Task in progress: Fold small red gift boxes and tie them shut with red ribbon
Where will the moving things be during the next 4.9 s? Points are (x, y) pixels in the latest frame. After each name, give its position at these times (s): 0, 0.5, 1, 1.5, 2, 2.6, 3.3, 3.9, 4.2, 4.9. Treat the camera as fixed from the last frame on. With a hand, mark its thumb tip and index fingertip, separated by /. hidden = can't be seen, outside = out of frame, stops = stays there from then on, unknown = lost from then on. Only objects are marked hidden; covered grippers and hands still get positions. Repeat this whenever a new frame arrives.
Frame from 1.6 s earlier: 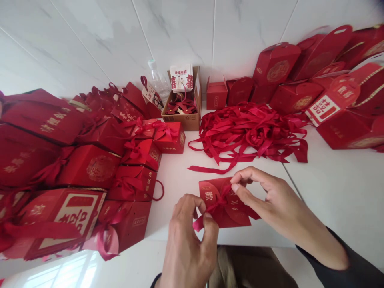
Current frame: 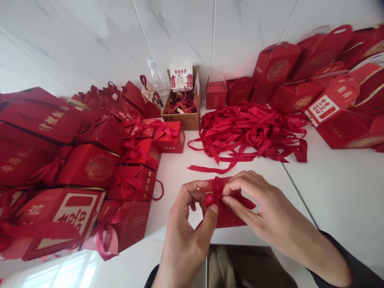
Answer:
left hand: (210, 202)/(208, 187) (208, 206)/(213, 193) (206, 201)/(214, 197) (212, 200)/(218, 202) (212, 199)/(218, 200) (210, 201)/(215, 191) (205, 195)/(211, 198) (198, 196)/(200, 191) (213, 203)/(221, 202) (209, 199)/(217, 203)
right hand: (230, 193)/(229, 199) (230, 191)/(229, 198) (234, 194)/(233, 200) (234, 193)/(228, 197) (233, 197)/(229, 202) (236, 189)/(231, 193) (235, 211)/(222, 215) (240, 208)/(233, 206) (237, 200)/(234, 207) (241, 194)/(240, 200)

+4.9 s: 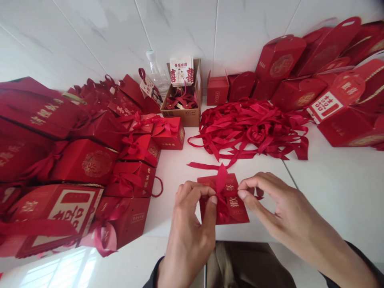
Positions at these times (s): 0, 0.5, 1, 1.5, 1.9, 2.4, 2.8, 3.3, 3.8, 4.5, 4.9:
red gift box with gold characters: (223, 200) (223, 200) (222, 201) (223, 199) (225, 200) (221, 200) (222, 199) (229, 205) stops
red satin ribbon: (222, 194) (222, 195) (218, 192) (223, 193) (227, 194) (225, 196) (226, 195) (227, 198) (230, 202) (233, 202) (230, 199)
left hand: (210, 196)/(217, 200) (199, 190)/(204, 192) (202, 190)/(200, 177) (203, 192)/(204, 174) (213, 202)/(220, 201) (211, 196)/(222, 197) (215, 201)/(220, 203) (207, 196)/(211, 187) (197, 189)/(203, 193) (225, 202)/(224, 195) (207, 195)/(209, 185)
right hand: (242, 191)/(241, 197) (231, 213)/(227, 219) (221, 183)/(222, 188) (239, 200)/(233, 172) (267, 185)/(262, 175) (240, 202)/(239, 210) (238, 202)/(237, 209) (239, 206)/(237, 207) (254, 213)/(256, 220) (248, 196)/(248, 200) (272, 196)/(280, 183)

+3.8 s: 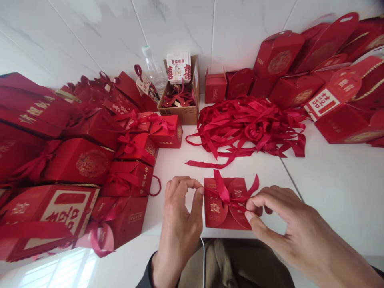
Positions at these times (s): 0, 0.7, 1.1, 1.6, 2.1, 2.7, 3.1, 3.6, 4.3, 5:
left hand: (195, 188)/(201, 192) (223, 200)/(222, 193) (204, 194)/(207, 183) (199, 190)/(204, 192) (212, 202)/(217, 206) (202, 204)/(212, 189) (198, 196)/(204, 196) (196, 200)/(202, 192) (200, 204)/(203, 206) (195, 205)/(198, 195)
right hand: (252, 210)/(253, 217) (246, 194)/(245, 198) (270, 194)/(277, 180) (250, 215)/(251, 221) (248, 190)/(247, 193) (245, 204)/(243, 208) (243, 194)/(243, 200) (245, 203)/(248, 214) (249, 206)/(248, 213) (248, 199)/(244, 203)

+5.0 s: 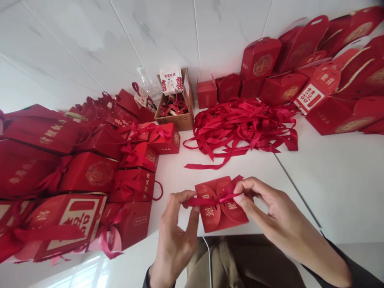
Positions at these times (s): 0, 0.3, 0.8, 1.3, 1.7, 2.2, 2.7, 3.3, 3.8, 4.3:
red satin ribbon: (217, 202) (220, 203) (225, 200) (220, 203) (220, 203) (221, 205) (216, 205) (219, 206) stops
left hand: (193, 205)/(195, 195) (201, 206)/(204, 210) (218, 205)/(222, 198) (200, 213)/(205, 201) (191, 218)/(199, 208) (196, 208)/(202, 206) (198, 204)/(199, 199) (194, 213)/(190, 205) (193, 225)/(182, 205) (199, 220)/(196, 210)
right hand: (238, 194)/(237, 199) (236, 192)/(233, 187) (232, 191)/(227, 187) (237, 203)/(231, 201) (233, 197)/(227, 197) (230, 206)/(228, 211) (224, 209)/(220, 210) (239, 194)/(229, 188) (247, 188)/(245, 184) (242, 202)/(238, 194)

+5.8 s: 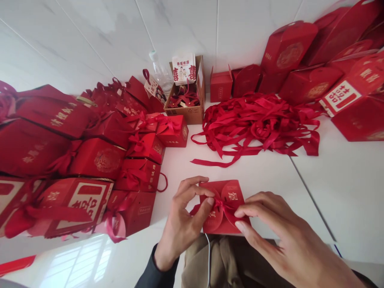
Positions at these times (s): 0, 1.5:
left hand: (210, 198)/(213, 197) (191, 199)/(193, 206)
right hand: (243, 219)/(239, 219) (240, 214)/(239, 210)

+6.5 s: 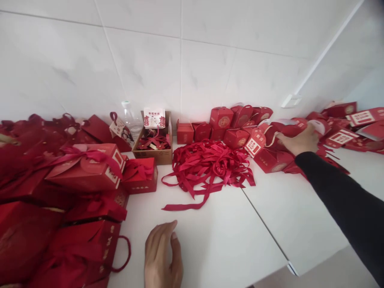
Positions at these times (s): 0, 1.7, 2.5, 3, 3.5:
red gift box with rope handles: hidden (203, 242) (209, 243) (211, 242) (206, 241)
red satin ribbon: (199, 206) (248, 201) (259, 203) (253, 204) (248, 220)
left hand: (172, 235)/(176, 224) (182, 270)/(186, 248) (205, 248)/(210, 228) (209, 243)/(217, 231) (202, 239)/(208, 240)
right hand: (277, 131)/(297, 120) (255, 199)/(256, 200) (241, 230)/(241, 237) (225, 233)/(215, 223) (221, 223)/(212, 213)

